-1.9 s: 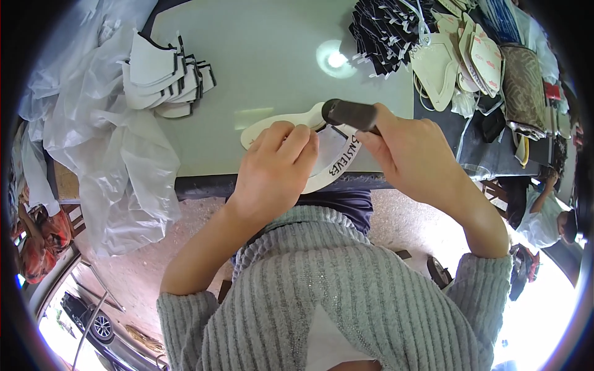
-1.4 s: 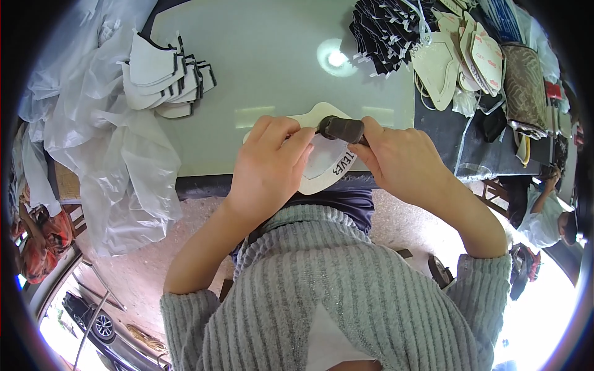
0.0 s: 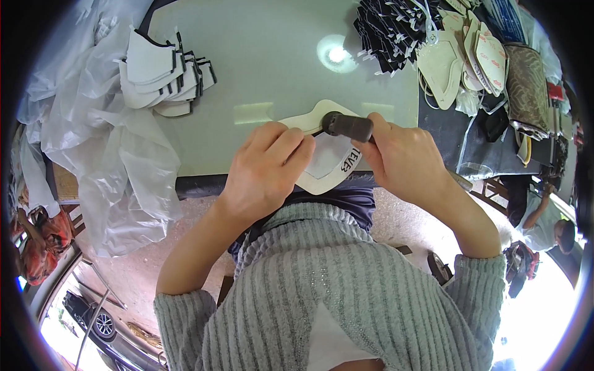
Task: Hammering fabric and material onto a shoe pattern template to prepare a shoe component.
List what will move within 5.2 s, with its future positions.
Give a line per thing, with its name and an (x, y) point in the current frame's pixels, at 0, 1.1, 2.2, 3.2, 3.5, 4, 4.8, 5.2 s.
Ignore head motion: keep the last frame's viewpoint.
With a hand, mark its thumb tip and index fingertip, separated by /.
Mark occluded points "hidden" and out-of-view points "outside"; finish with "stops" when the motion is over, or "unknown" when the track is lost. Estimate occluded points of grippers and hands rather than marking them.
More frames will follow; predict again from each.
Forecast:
metal hammer with wooden handle: (360, 131) (365, 142) (358, 123) (347, 144) (354, 131) (347, 141) (338, 146) (342, 140)
white fabric piece with black trim: (323, 154) (324, 151) (323, 149) (310, 154) (314, 151) (314, 156) (309, 158) (309, 157)
left hand: (296, 162)/(307, 142) (315, 131)/(301, 129) (309, 130)/(302, 134) (283, 149)/(300, 132) (286, 155)/(297, 135) (287, 160)/(293, 141) (283, 159)/(289, 141) (272, 157)/(283, 143)
right hand: (356, 144)/(380, 138) (360, 151)/(381, 146) (356, 133)/(382, 132) (343, 150)/(371, 147) (346, 141)/(372, 140) (343, 150)/(369, 145) (333, 156)/(360, 151) (335, 152)/(362, 144)

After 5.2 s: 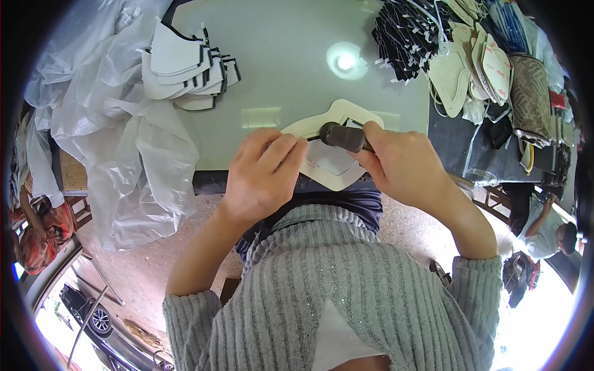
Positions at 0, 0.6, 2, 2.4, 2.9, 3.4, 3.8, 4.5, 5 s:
metal hammer with wooden handle: (358, 142) (355, 146) (346, 145) (339, 145) (406, 125) (364, 149) (378, 157) (371, 122) (372, 116)
cream shoe pattern template with black lettering: (327, 147) (326, 149) (327, 151) (326, 155) (329, 156) (328, 156) (328, 159) (314, 126) (314, 126)
white fabric piece with black trim: (327, 158) (324, 160) (326, 165) (325, 167) (329, 159) (327, 163) (325, 162) (317, 130) (325, 130)
left hand: (290, 156)/(303, 143) (290, 162)/(295, 145) (291, 163)/(295, 149) (290, 165)/(291, 154) (284, 163)/(294, 152) (283, 164)/(295, 150) (283, 148)/(295, 136) (303, 135)/(286, 110) (325, 135)/(326, 132)
right hand: (352, 153)/(377, 147) (346, 153)/(371, 145) (336, 157)/(363, 148) (331, 157)/(359, 147) (382, 135)/(382, 122) (360, 159)/(383, 152) (359, 162)/(382, 156) (376, 95)/(357, 119) (372, 95)/(357, 115)

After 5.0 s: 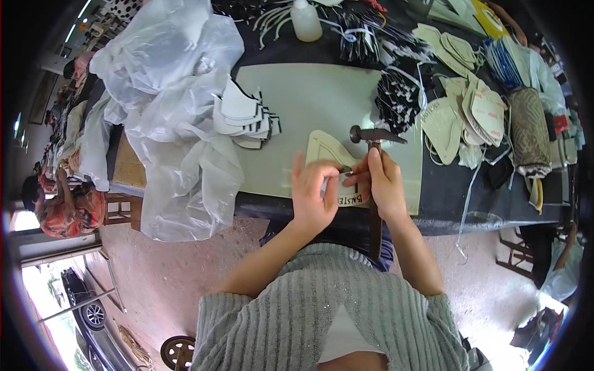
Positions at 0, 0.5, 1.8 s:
metal hammer with wooden handle: (375, 167) (368, 123) (374, 145)
white fabric piece with black trim: (338, 176) (231, 111) (246, 108)
left hand: (336, 178)/(335, 174) (222, 112)/(206, 104) (383, 82)/(370, 78)
right hand: (372, 148)/(361, 165) (368, 128)/(374, 122) (376, 115)/(384, 98)

